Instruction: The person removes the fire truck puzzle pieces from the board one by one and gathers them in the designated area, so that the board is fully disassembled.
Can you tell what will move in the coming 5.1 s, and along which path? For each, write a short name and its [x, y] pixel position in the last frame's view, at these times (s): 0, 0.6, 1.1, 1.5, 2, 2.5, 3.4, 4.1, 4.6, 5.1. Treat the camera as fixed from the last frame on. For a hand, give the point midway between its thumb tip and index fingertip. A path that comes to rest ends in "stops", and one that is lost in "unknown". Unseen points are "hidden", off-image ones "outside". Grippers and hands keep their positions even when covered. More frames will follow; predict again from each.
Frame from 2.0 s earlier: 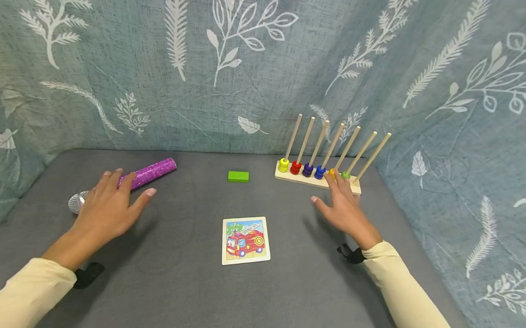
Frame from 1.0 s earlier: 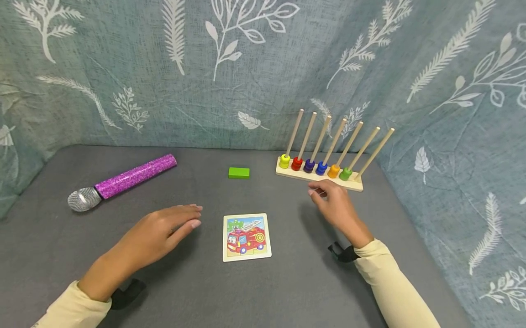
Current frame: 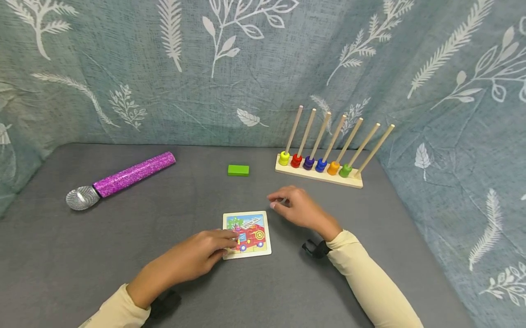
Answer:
puzzle corner piece with green tree and sky: [233, 223] [233, 223] [233, 223] [233, 223] [233, 223] [232, 222] [233, 222] [248, 212] [265, 204] [279, 193]
right hand: [259, 200] [241, 214] [234, 216] [229, 216] [226, 216] [226, 217] [225, 214] [239, 203] [256, 196] [269, 185]

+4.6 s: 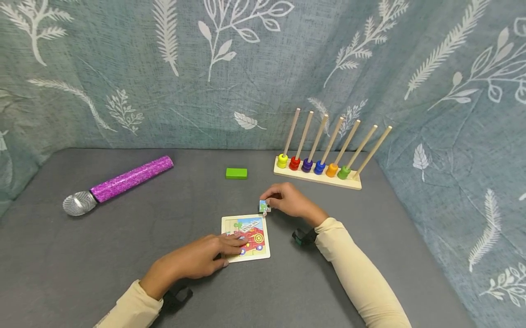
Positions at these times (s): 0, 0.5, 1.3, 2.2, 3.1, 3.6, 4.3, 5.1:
puzzle corner piece with green tree and sky: [264, 207] [278, 195] [280, 191] stops
right hand: [254, 199] [268, 188] [270, 186] [266, 186] [241, 209] [235, 216] [228, 219] [226, 219]

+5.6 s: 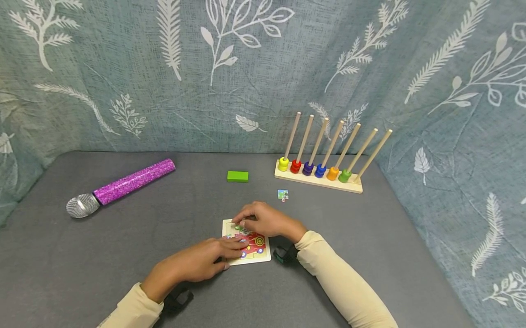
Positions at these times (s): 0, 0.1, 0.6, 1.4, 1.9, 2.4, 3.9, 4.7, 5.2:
puzzle edge piece with leaves, sky and ladder: [242, 228] [243, 227] [243, 227] [243, 226] [246, 225] [250, 221] [289, 198] [296, 193] [296, 194]
right hand: [228, 221] [229, 219] [235, 220] [236, 221] [240, 221] [242, 215] [277, 194] [285, 189] [286, 190]

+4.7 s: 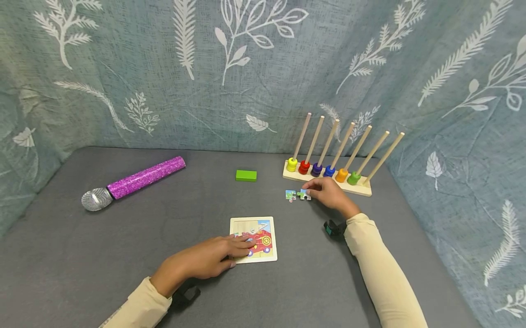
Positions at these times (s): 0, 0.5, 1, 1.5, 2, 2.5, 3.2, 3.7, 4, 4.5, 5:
right hand: [293, 190] [294, 191] [294, 189] [288, 192] [280, 199] [269, 211] [256, 220] [250, 223] [249, 223] [248, 222] [252, 218]

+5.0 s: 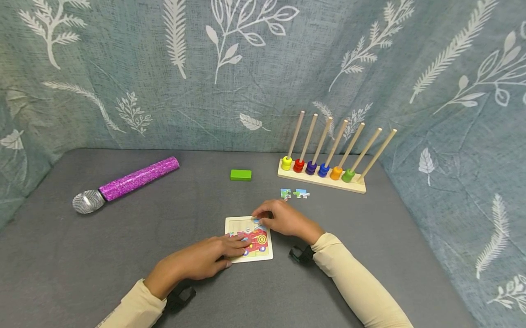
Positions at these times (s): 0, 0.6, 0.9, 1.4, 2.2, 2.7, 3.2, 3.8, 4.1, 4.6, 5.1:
puzzle corner piece with blue sky and red tab: [258, 223] [258, 222] [259, 221] [259, 225] [270, 210] [281, 205] [294, 200] [305, 197] [309, 195] [315, 194] [316, 194]
right hand: [247, 217] [247, 216] [247, 218] [246, 224] [257, 207] [270, 200] [283, 195] [293, 192] [297, 189] [303, 188] [304, 189]

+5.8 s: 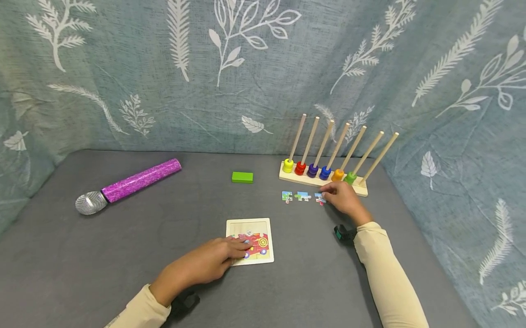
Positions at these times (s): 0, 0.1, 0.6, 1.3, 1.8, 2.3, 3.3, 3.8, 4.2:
left hand: [235, 252] [236, 252] [227, 237] stops
right hand: [310, 192] [309, 191] [297, 191] [271, 211] [254, 222] [241, 230] [233, 232] stops

